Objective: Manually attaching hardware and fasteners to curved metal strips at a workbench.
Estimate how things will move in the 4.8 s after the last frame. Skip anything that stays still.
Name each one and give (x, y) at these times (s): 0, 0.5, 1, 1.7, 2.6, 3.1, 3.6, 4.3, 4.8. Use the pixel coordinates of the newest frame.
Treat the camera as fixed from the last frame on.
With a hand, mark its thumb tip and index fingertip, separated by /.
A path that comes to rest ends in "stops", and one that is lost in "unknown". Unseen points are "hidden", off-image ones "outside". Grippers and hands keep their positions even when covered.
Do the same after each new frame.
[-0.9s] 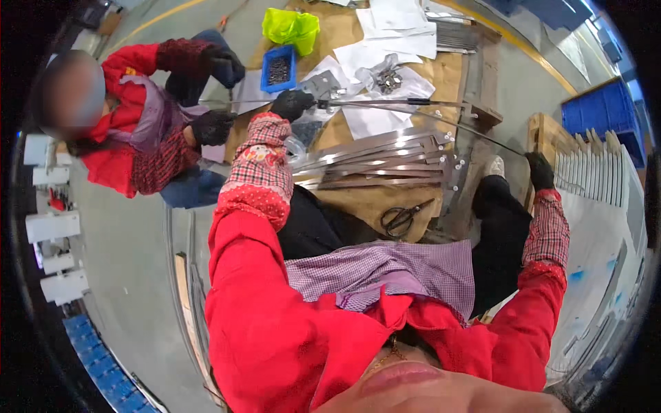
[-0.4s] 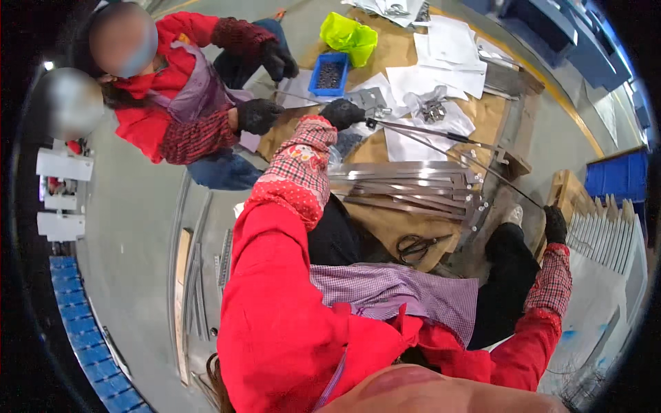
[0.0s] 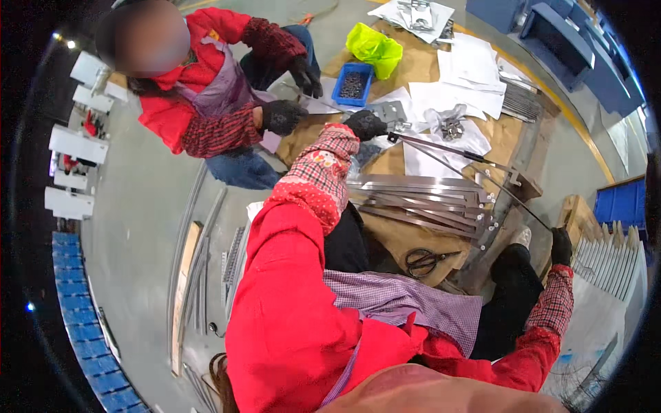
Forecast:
long curved metal strip: (449, 166) (446, 174) (473, 164) (464, 167) (438, 150) (436, 149) (438, 148) (433, 152) (433, 152)
long curved metal strip: hidden hidden hidden hidden hidden hidden hidden (414, 207) (408, 225)
left hand: (379, 132)/(377, 131) (380, 133)/(377, 130) (344, 96)/(341, 91) (426, 161)/(439, 141) (422, 223)/(443, 203) (425, 225)/(441, 204) (427, 221)/(444, 202) (418, 248)/(431, 232) (409, 301)/(418, 285)
right hand: (554, 235)/(552, 228) (554, 238)/(551, 229) (542, 229)/(540, 221) (516, 201)/(512, 193) (451, 160)/(454, 162) (450, 158)/(454, 161) (451, 155)/(454, 156) (429, 205)/(429, 202) (416, 229)/(415, 222)

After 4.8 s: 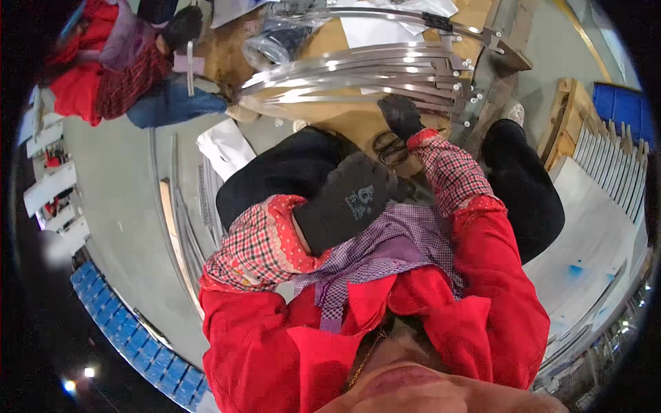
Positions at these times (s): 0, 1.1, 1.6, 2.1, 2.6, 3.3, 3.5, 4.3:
long curved metal strip: (356, 99) (357, 101) (419, 105) (456, 100) (468, 77) (390, 59) (388, 49) (432, 26)
left hand: (380, 200)/(388, 176) (249, 102)/(254, 102) (267, 112)/(272, 109) (343, 18)/(347, 17) (350, 44)/(348, 46) (268, 63)/(264, 58) (267, 70)/(264, 64) (278, 20)/outside
right hand: (382, 107)/(378, 100) (424, 102)/(423, 96) (481, 126)/(488, 126) (477, 108)/(485, 110) (494, 123)/(499, 123) (498, 113)/(498, 104) (500, 114)/(500, 103) (511, 94)/(509, 87)

